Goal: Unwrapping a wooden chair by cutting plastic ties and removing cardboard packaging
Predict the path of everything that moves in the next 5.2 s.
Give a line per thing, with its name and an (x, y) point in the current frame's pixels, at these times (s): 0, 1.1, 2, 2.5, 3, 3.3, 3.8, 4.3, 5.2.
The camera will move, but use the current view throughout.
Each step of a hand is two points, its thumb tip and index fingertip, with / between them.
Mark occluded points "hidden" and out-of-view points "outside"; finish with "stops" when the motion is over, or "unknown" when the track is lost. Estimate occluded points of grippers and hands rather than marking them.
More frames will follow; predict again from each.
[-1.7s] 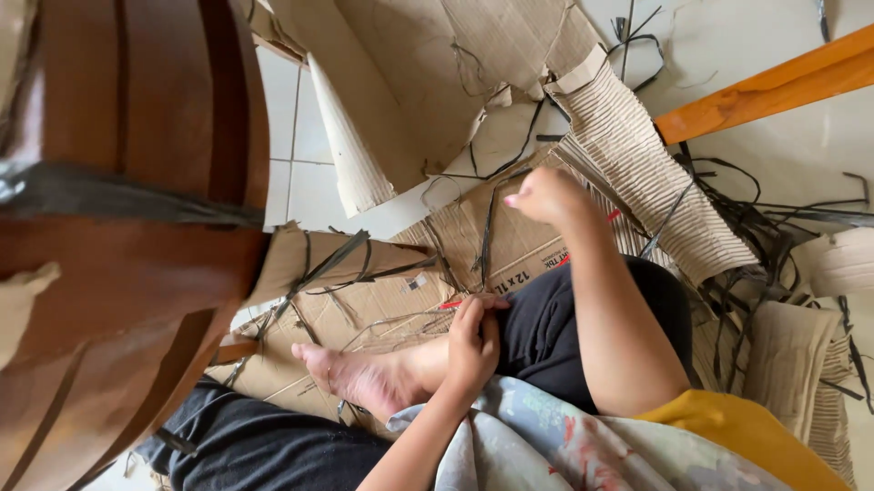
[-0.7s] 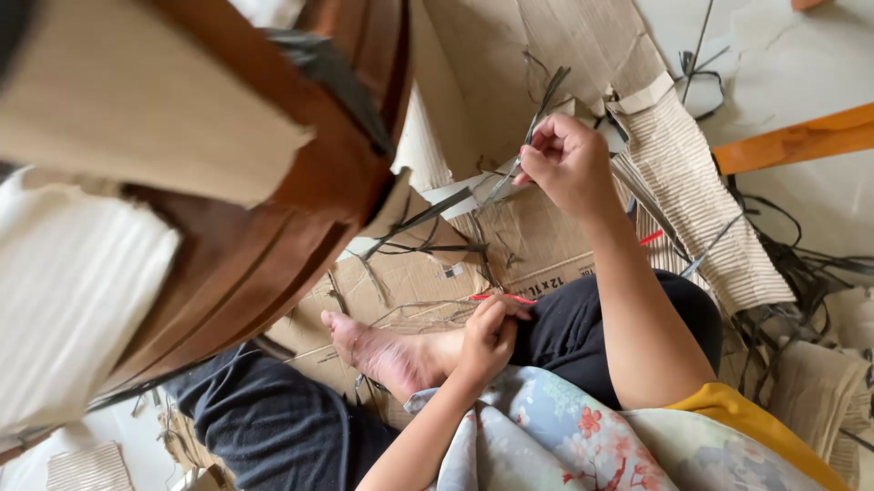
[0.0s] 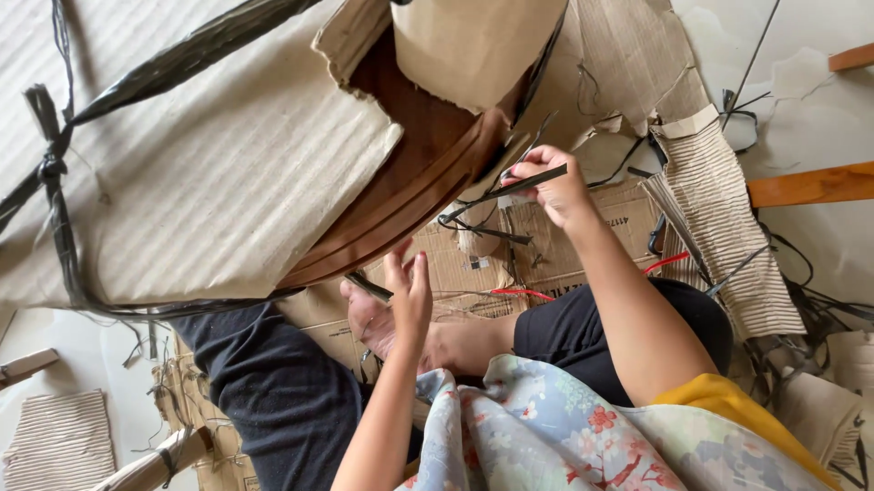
black plastic tie: (516, 161) (503, 198) (496, 247) (508, 249) (507, 251) stops
left hand: (419, 259)/(408, 241) (457, 254)/(458, 250) (487, 259)/(485, 257) (497, 258)/(498, 257) (497, 260)/(510, 246) (497, 261)/(506, 243) (500, 256)/(511, 251) (494, 255)/(502, 252) (488, 255)/(491, 248)
right hand: (512, 166)/(521, 161) (499, 207)/(498, 197) (503, 258)/(501, 257) (515, 257)/(514, 246) (512, 269)/(512, 252) (515, 273)/(516, 255) (507, 255)/(511, 242) (509, 248)/(502, 240) (506, 259)/(506, 248)

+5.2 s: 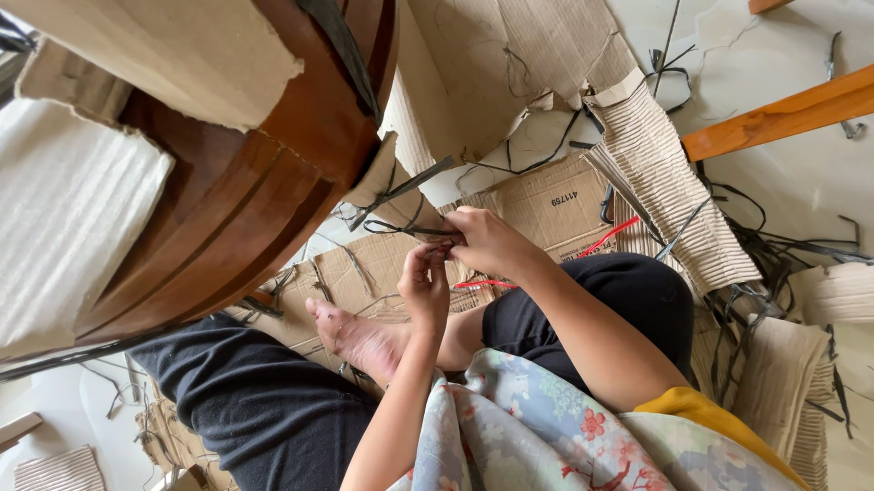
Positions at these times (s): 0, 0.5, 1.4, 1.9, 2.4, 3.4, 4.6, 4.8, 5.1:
black plastic tie: (448, 247) (448, 246) (443, 247) (437, 250) (445, 251) (443, 251) (428, 261) (427, 254) (421, 254)
left hand: (436, 251)/(436, 243) (437, 250)/(435, 244) (431, 250)/(437, 248) (424, 248)/(425, 246) (416, 265)/(412, 246) (435, 244)/(426, 243) (417, 253)/(414, 250) (420, 250)/(414, 249) (428, 251)/(421, 250)
right hand: (452, 252)/(450, 241) (452, 250)/(452, 243) (448, 249)/(441, 241) (441, 246)/(441, 245) (448, 248)/(451, 245) (451, 246)/(450, 251) (441, 270)/(440, 258) (443, 267)/(434, 267) (443, 261)/(426, 262)

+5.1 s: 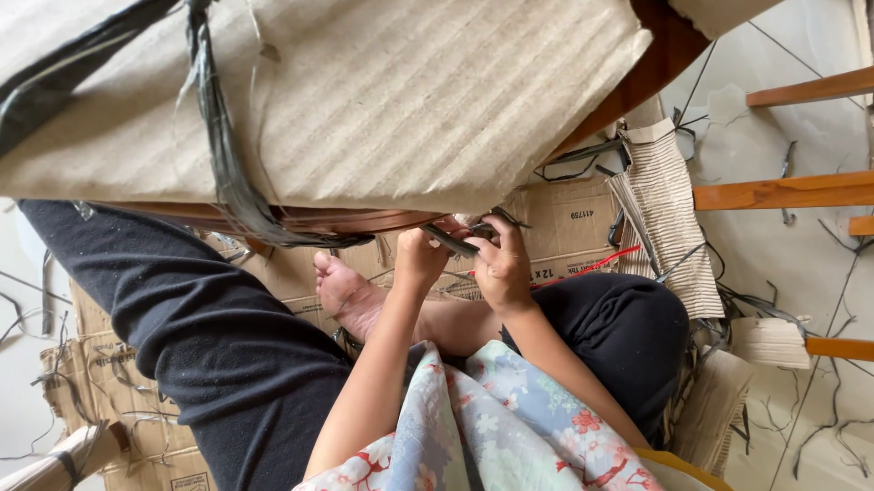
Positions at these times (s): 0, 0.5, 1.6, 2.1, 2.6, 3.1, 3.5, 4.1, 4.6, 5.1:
black plastic tie: (462, 232) (462, 231) (460, 240) (463, 250) (459, 228) (461, 226) (464, 227) (466, 236) stops
left hand: (467, 230)/(461, 228) (457, 241)/(451, 227) (433, 223)/(443, 235) (435, 221)/(440, 224) (441, 217)/(435, 220) (449, 216)/(448, 225) (462, 224)/(459, 226) (467, 228)/(457, 221) (467, 226)/(461, 227) (467, 228)/(461, 228)
right hand: (482, 243)/(469, 241) (473, 228)/(476, 229) (475, 238)/(474, 237) (467, 247)/(474, 256) (491, 240)/(480, 241) (480, 234)/(470, 233) (474, 244)/(471, 242) (477, 243)/(487, 253) (457, 251)/(465, 262) (471, 243)/(469, 237)

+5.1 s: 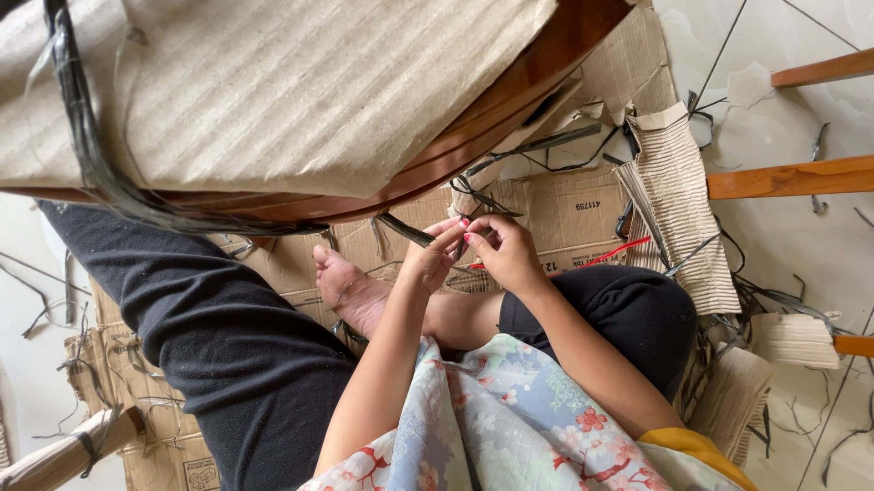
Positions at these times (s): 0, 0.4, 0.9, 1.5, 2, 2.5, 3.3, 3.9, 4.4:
right hand: (470, 235)/(469, 229) (471, 229)/(475, 224) (467, 221)/(470, 220) (465, 219)/(470, 213) (467, 224)/(466, 217) (469, 224)/(470, 217) (461, 215)/(481, 215) (461, 222)/(488, 225) (461, 221)/(481, 221)

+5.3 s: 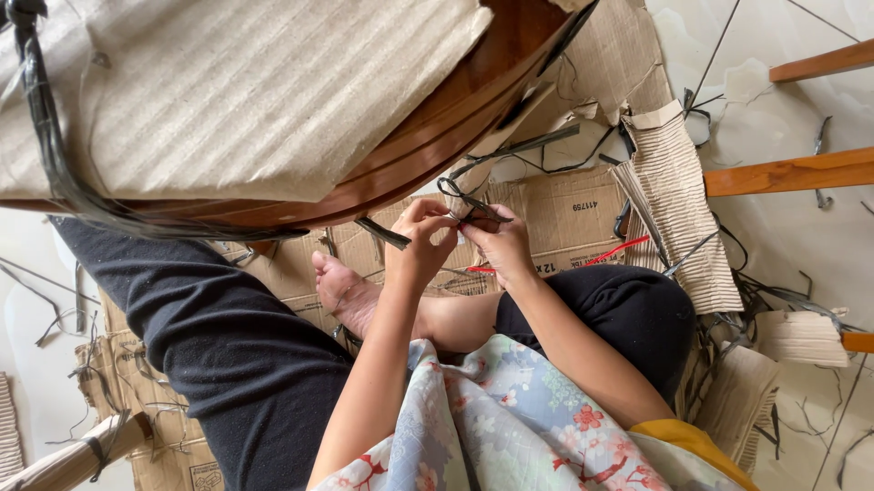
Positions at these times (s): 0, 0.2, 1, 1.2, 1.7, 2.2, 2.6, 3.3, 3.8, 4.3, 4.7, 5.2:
red plastic tie: (609, 252) (609, 252) (609, 252) (609, 252) (609, 252) (612, 252) (610, 249) (551, 251) (495, 274) (497, 261) (479, 268) (508, 273)
left hand: (453, 230)/(454, 226) (452, 229)/(453, 227) (443, 230)/(440, 226) (441, 230)/(439, 226) (422, 254)/(419, 248) (434, 283)/(434, 281) (435, 294)/(436, 294) (415, 256)/(387, 224) (486, 294)/(478, 258) (465, 265)/(477, 276) (440, 252)/(445, 277) (442, 256)/(442, 286)
right hand: (460, 226)/(473, 214) (459, 224)/(473, 212) (468, 216)/(482, 207) (469, 212)/(483, 203) (505, 199)/(517, 195) (475, 285)/(474, 273) (468, 281)/(470, 274) (463, 251)/(463, 257) (461, 228)/(452, 230) (533, 199)/(519, 204) (516, 258)/(519, 278) (590, 203)/(592, 236)

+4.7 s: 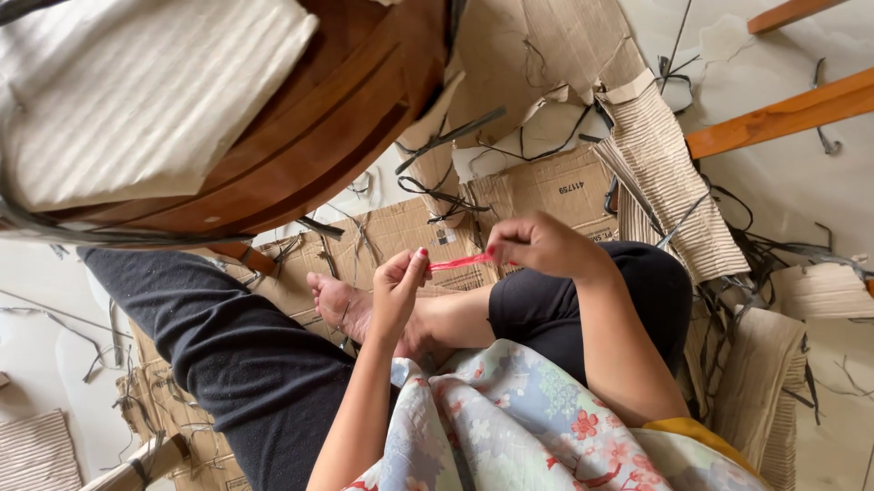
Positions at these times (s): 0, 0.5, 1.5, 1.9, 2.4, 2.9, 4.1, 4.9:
wooden chair wrapped in cardboard: (212, 116) (212, 116) (198, 113) (161, 112) (81, 80) (4, 65) outside outside
red plastic tie: (462, 262) (492, 263) (507, 239) (489, 241) hidden hidden (531, 272) (496, 315)
left hand: (420, 251)/(429, 274) (425, 255)/(429, 284) (427, 295)/(423, 300) (415, 300)/(416, 304) (413, 298)/(410, 308) (415, 301)/(408, 308) (447, 318)/(455, 299) (448, 337)/(440, 300)
right hand: (484, 245)/(491, 264) (550, 181)/(559, 213) (424, 213)/(450, 182) (407, 212)/(430, 173) (345, 218)/(366, 203) (309, 239)/(338, 220) (437, 274)/(435, 264) (407, 356)/(404, 348)

